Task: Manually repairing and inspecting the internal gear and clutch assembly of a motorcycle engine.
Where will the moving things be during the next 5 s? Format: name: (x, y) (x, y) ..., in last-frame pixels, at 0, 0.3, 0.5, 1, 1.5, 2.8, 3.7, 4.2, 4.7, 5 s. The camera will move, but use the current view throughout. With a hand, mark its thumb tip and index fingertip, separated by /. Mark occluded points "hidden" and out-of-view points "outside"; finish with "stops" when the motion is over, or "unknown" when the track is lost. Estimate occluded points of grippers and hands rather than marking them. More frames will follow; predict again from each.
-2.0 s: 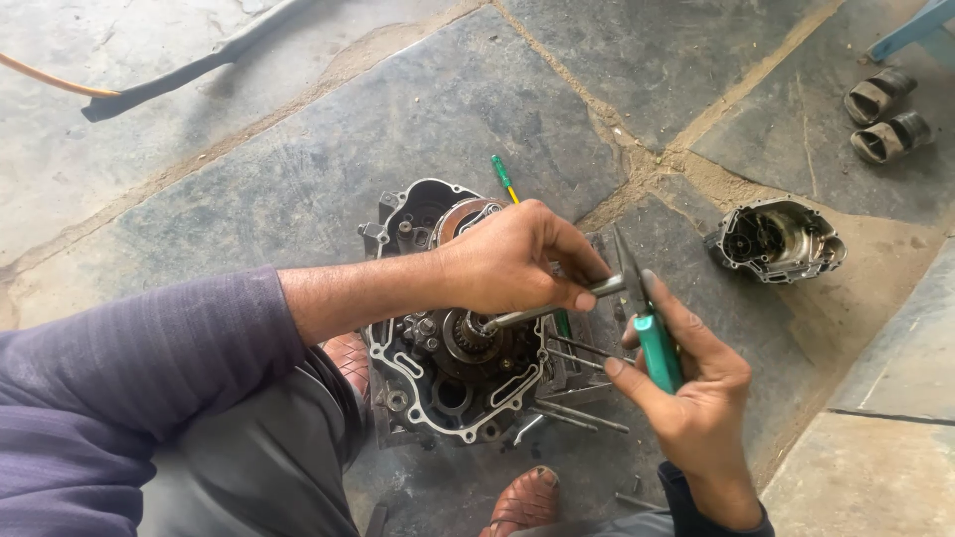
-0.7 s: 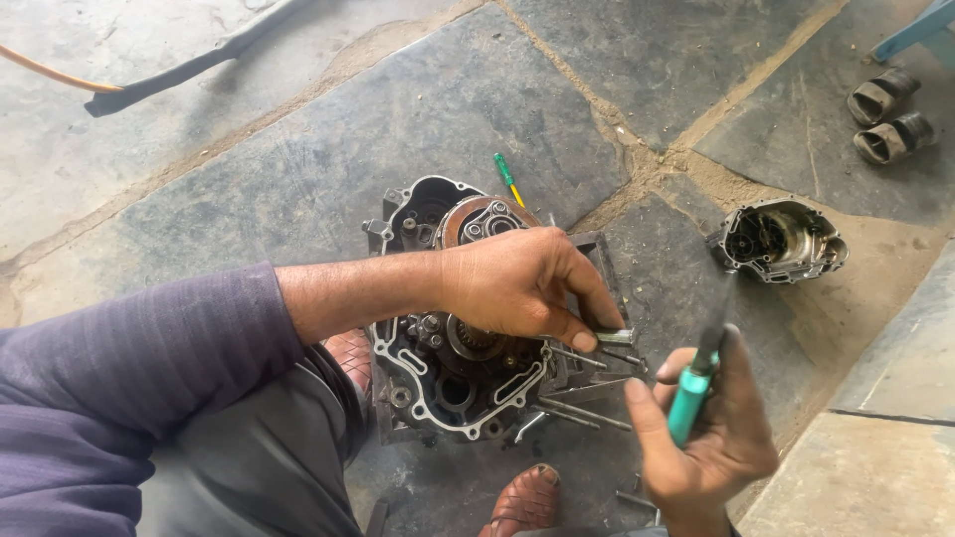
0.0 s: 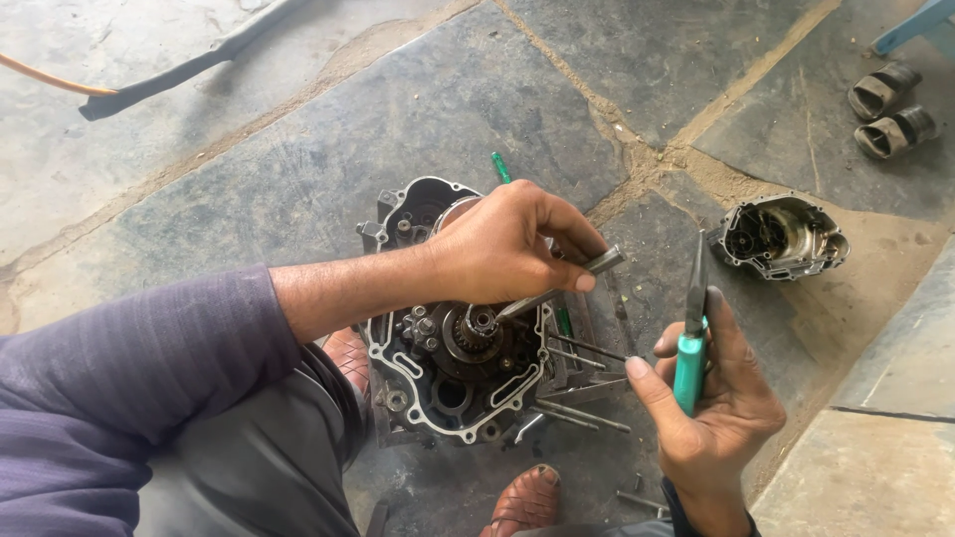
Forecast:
steel chisel punch: (558, 288) (558, 297) (558, 302) (559, 293) (560, 301) (555, 322) (556, 288) stops
green-handled long-nose pliers: (692, 334) (669, 313) (700, 310) (703, 303) (662, 314) (662, 336) (696, 309) (700, 306) (701, 303) (718, 276)
left hand: (588, 287)/(600, 255) (591, 301)/(610, 274) (592, 306)/(610, 276) (593, 296)/(607, 264) (588, 307)/(605, 279) (583, 339)/(610, 314) (587, 287)/(597, 257) stops
right hand: (637, 365)/(713, 294) (627, 348)/(678, 269) (651, 347)/(714, 268) (649, 346)/(717, 262) (622, 353)/(667, 273) (615, 369)/(674, 292) (642, 345)/(710, 270) (646, 341)/(716, 264) (645, 337)/(717, 260) (662, 319)/(737, 237)

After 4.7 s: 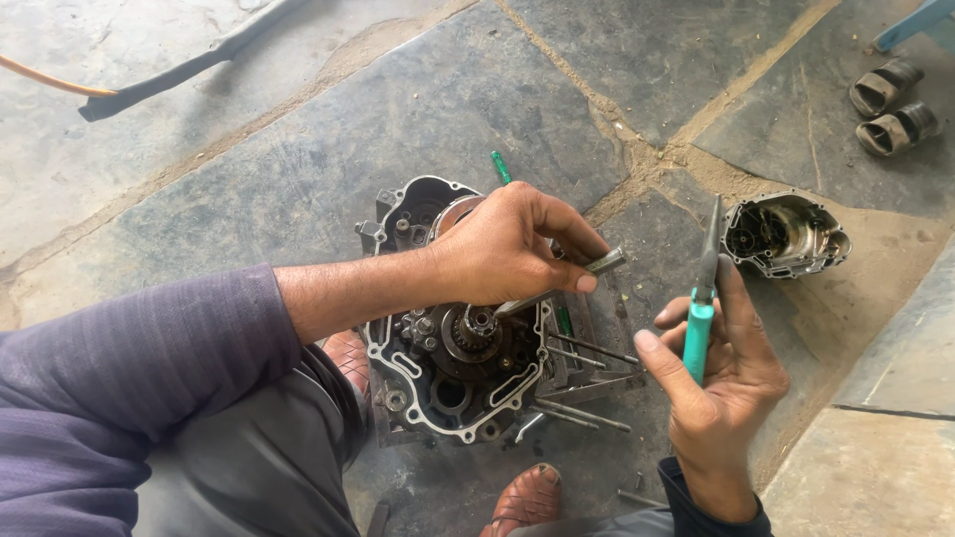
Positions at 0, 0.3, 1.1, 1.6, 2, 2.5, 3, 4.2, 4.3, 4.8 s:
green-handled long-nose pliers: (703, 303) (720, 276) (779, 250) (669, 264) (679, 259) (728, 250) (746, 249) (730, 258) (759, 261) (783, 274)
left hand: (589, 290)/(602, 256) (591, 292)/(605, 257) (588, 284)/(600, 252) (590, 283)/(604, 252) (586, 278)/(599, 246) (586, 281)/(596, 255) (590, 280)/(602, 251) (589, 290)/(602, 260) (591, 291)/(602, 263) (596, 302)/(610, 273)
right hand: (646, 338)/(718, 260) (664, 320)/(738, 237) (721, 285)/(803, 213) (649, 317)/(669, 235) (652, 312)/(679, 230) (690, 285)/(735, 217) (695, 297)/(752, 229) (681, 316)/(736, 223) (698, 308)/(774, 223) (713, 316)/(798, 250)

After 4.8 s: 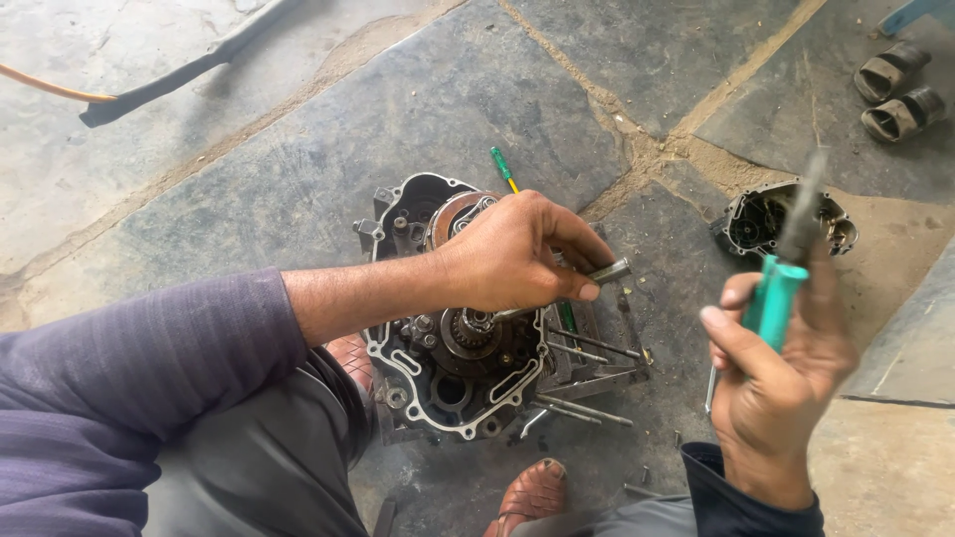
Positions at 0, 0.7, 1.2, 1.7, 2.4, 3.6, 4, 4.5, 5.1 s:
steel chisel punch: (561, 294) (560, 285) (557, 278) (556, 282) (555, 296) (551, 277) stops
green-handled long-nose pliers: (785, 265) (754, 296) (728, 287) (649, 296) (724, 257) (711, 255) (710, 253) (631, 255) (730, 233)
left hand: (593, 298)/(608, 268) (594, 284)/(608, 256) (586, 274)/(597, 243) (586, 281)/(600, 249) (587, 297)/(603, 270) (579, 272)/(589, 236) (581, 267)/(587, 231) (574, 269)/(585, 236) (576, 268)/(592, 240)
right hand: (713, 310)/(800, 240) (692, 352)/(762, 261) (673, 345)/(736, 251) (620, 352)/(659, 260) (674, 312)/(735, 219) (664, 306)/(717, 220) (662, 304)/(718, 216) (614, 318)/(629, 223) (675, 280)/(743, 194)

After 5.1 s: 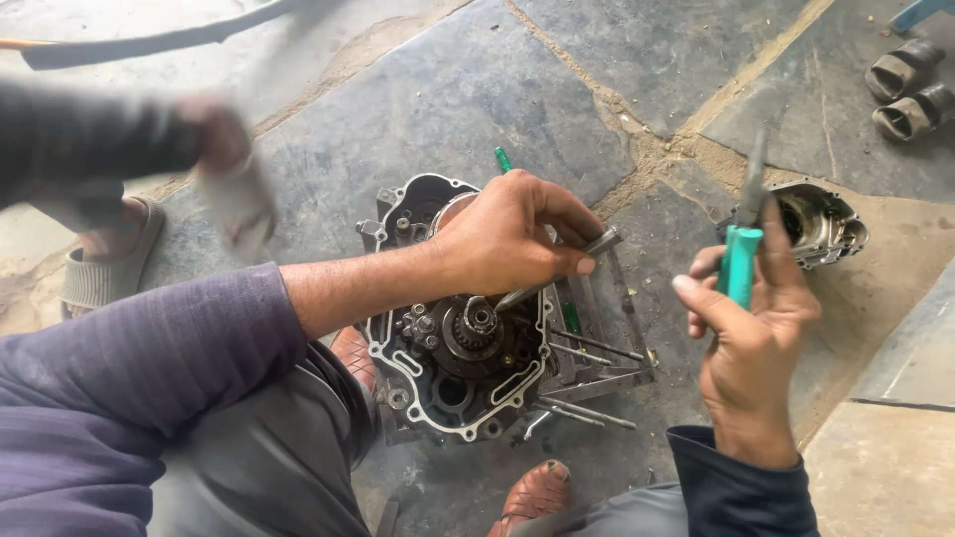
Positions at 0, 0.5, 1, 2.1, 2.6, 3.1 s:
green-handled long-nose pliers: (743, 233) (706, 232) (642, 238) (630, 254) (648, 256) (667, 250)
left hand: (585, 267)/(601, 239) (580, 266)/(593, 236) (575, 259)/(583, 239) (577, 268)/(580, 246) stops
right hand: (685, 281)/(757, 193) (656, 274)/(718, 189) (617, 296)/(618, 260) (619, 322)/(627, 232) (628, 319)/(642, 231) (641, 316)/(661, 222)

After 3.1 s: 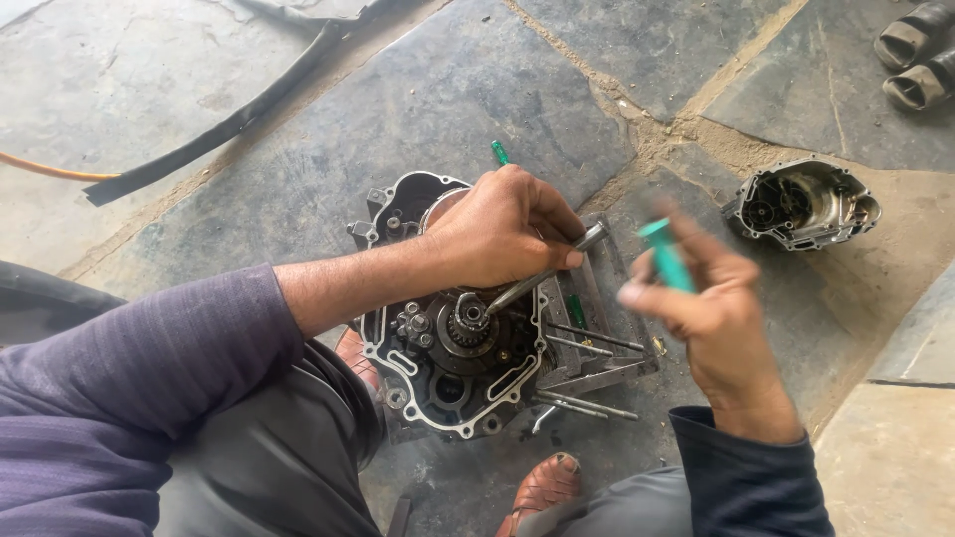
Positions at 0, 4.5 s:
steel chisel punch: (545, 272) (485, 366)
green-handled long-nose pliers: (655, 231) outside
left hand: (569, 257)/(574, 232) (500, 502)/(538, 456)
right hand: (633, 299)/(648, 203) outside

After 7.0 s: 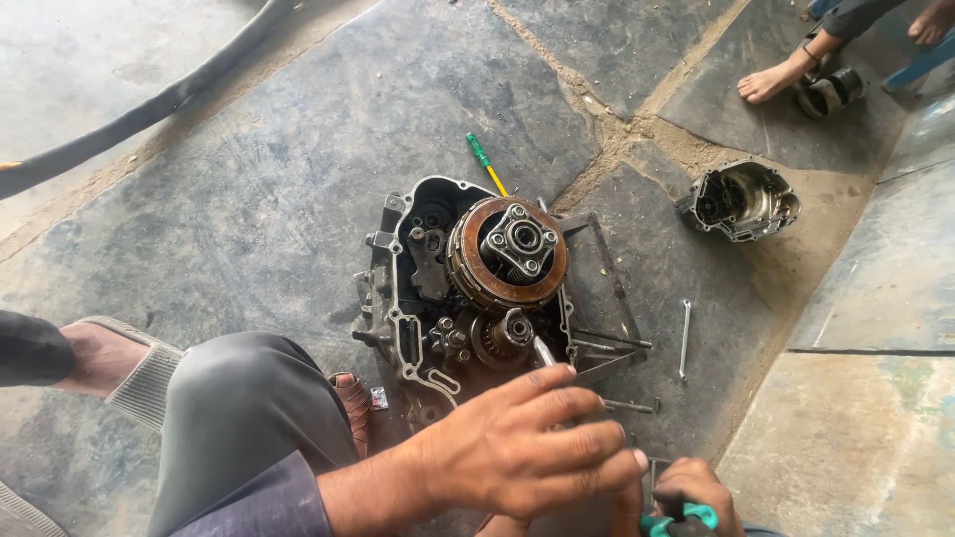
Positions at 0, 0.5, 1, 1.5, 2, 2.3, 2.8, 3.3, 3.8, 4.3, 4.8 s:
steel chisel punch: (561, 380) (550, 382) (554, 377) (553, 365) (548, 388) (549, 381) (551, 382) (549, 383) (551, 379) (547, 362) (545, 383)
green-handled long-nose pliers: (677, 519) (624, 495) (625, 488) (617, 468) (659, 520) (650, 525) (630, 492) (636, 521) (633, 521) (636, 482) (647, 508)
left hand: (587, 477)/(636, 453) (578, 486)/(622, 458) (573, 479)/(616, 453) (571, 455)/(614, 421) (577, 500)/(618, 476) (573, 486)/(622, 457) (579, 482)/(618, 454) (578, 484)/(628, 457) (574, 480)/(624, 451) (566, 467)/(618, 431) (581, 488)/(622, 460)
right hand: (629, 465)/(665, 480) (610, 463)/(627, 464) (600, 457)/(629, 466) (592, 450)/(624, 456) (622, 487)/(652, 489) (599, 468)/(639, 485) (611, 461)/(626, 468) (621, 491)/(630, 483) (593, 460)/(624, 475) (594, 446)/(627, 462) (597, 464)/(636, 476)

